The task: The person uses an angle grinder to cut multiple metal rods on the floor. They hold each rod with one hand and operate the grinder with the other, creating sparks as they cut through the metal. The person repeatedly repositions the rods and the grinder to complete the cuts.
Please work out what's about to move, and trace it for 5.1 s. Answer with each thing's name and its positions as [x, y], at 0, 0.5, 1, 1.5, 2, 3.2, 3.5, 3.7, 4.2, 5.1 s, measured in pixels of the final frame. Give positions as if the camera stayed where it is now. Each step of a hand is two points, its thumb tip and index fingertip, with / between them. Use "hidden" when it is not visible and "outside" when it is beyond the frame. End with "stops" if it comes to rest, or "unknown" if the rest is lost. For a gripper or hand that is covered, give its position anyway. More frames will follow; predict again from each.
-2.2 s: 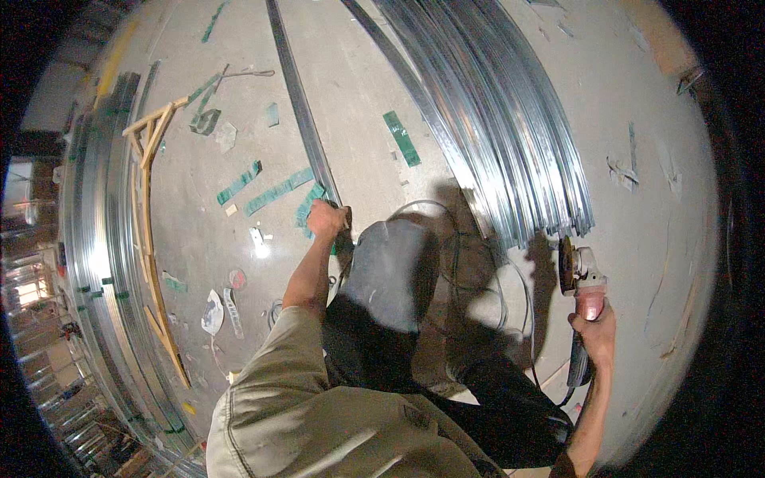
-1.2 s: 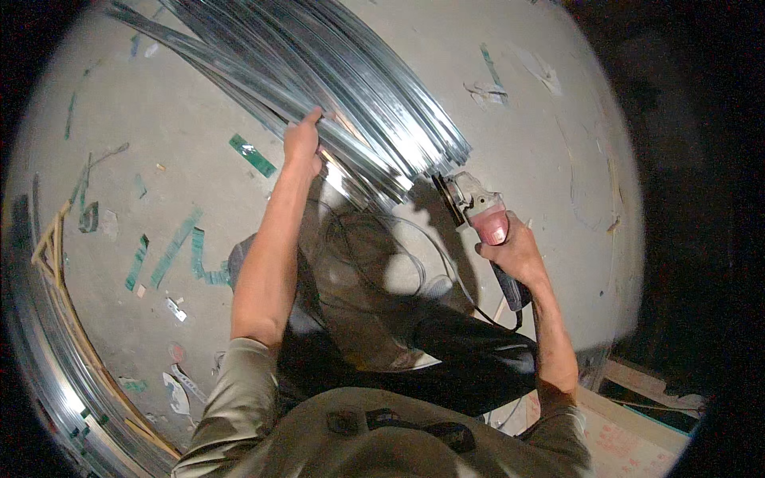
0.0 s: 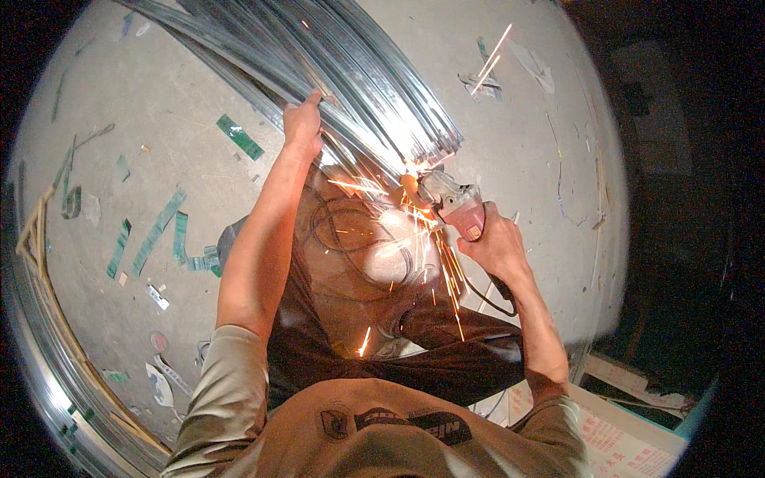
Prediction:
left hand: [320, 91]/[320, 97] [318, 90]/[322, 94] [316, 91]/[320, 95] [315, 93]/[315, 100] [319, 96]/[318, 103] [337, 88]/[338, 107] [338, 91]/[339, 109] [338, 93]/[340, 111] stops

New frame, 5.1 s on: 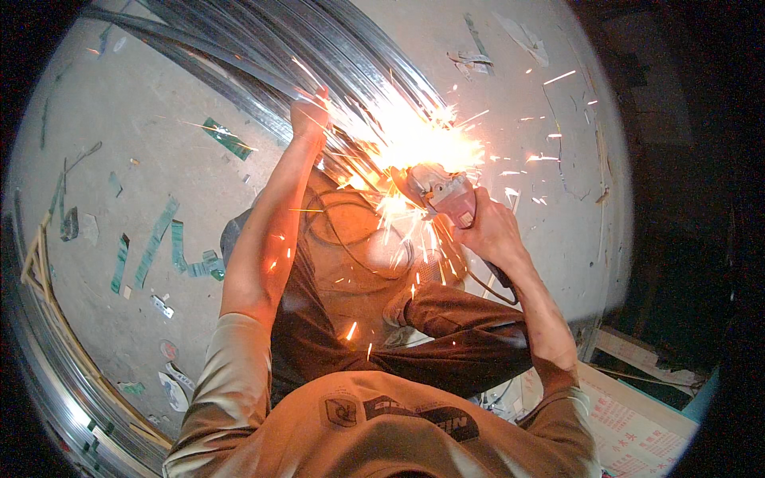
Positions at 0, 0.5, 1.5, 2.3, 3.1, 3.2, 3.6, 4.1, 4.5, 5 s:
red and black angle grinder: [455, 202] [453, 201] [493, 205] [453, 153] [318, 106] [320, 111] [304, 97] [191, 102] [189, 183] [193, 196]
left hand: [325, 85]/[328, 101] [328, 88]/[327, 97] [302, 98]/[284, 100] [464, 228]/[466, 219] [376, 173]/[379, 153] [375, 170]/[377, 154] [356, 132]/[355, 133] [223, 142]/[219, 146] [222, 206]/[207, 213] [223, 227]/[202, 230]
right hand: [457, 228]/[476, 200] [451, 224]/[476, 199] [487, 229]/[499, 216] [437, 157]/[435, 165] [384, 188]/[383, 141] [381, 187]/[381, 145] [391, 184]/[391, 135] [471, 189]/[476, 152] [523, 277]/[525, 258] [529, 310]/[523, 300]

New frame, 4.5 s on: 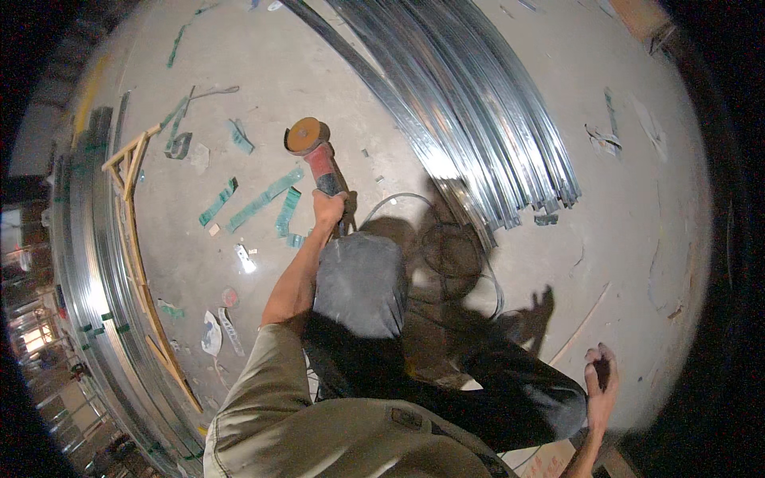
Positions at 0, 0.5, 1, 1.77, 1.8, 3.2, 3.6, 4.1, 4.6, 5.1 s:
red and black angle grinder: [319, 160] [318, 173] [334, 176] stops
left hand: [344, 194]/[326, 195] [336, 213]/[314, 207] [406, 264]/[414, 227] [425, 388]/[444, 366] [425, 394]/[443, 370] [612, 341]/[585, 316] [669, 283]/[644, 266] [687, 270]/[668, 262] [669, 248]/[653, 255] [663, 65]/[645, 62]
right hand: [592, 365]/[599, 348] [585, 397]/[582, 387] [559, 419]/[564, 395] [530, 413]/[534, 395] [529, 413]/[534, 396] [666, 363]/[657, 363] [703, 295]/[696, 303] [708, 237]/[703, 243] [693, 93]/[685, 87] [675, 65]/[673, 65]

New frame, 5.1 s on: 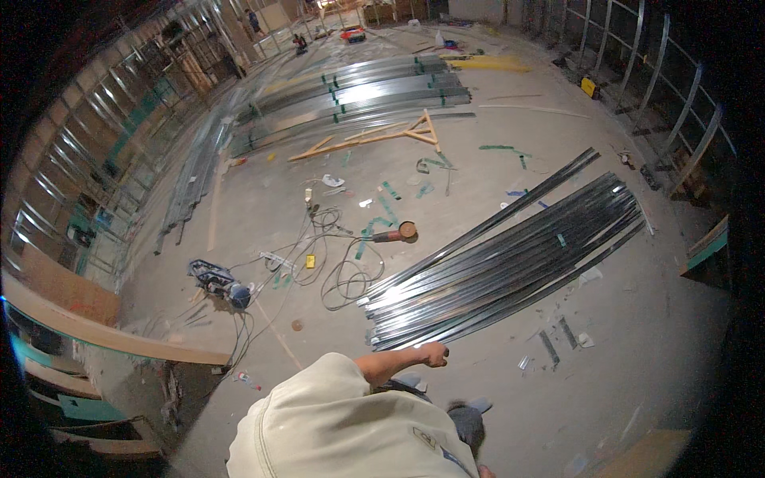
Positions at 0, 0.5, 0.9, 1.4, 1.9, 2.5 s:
bundle of galvanized metal channels: [516, 265] [516, 265] [516, 265] [516, 265] [516, 265] [480, 312]
left hand: [440, 363]/[443, 356] [475, 349]/[467, 344] [464, 350]/[452, 346] [476, 302]/[458, 297] [461, 279]/[456, 262] [472, 295]/[475, 283]
right hand: [484, 458]/[485, 458] [572, 398]/[571, 404] [579, 322]/[579, 324] [539, 296]/[537, 302] [503, 299]/[500, 307] [503, 291]/[498, 296]

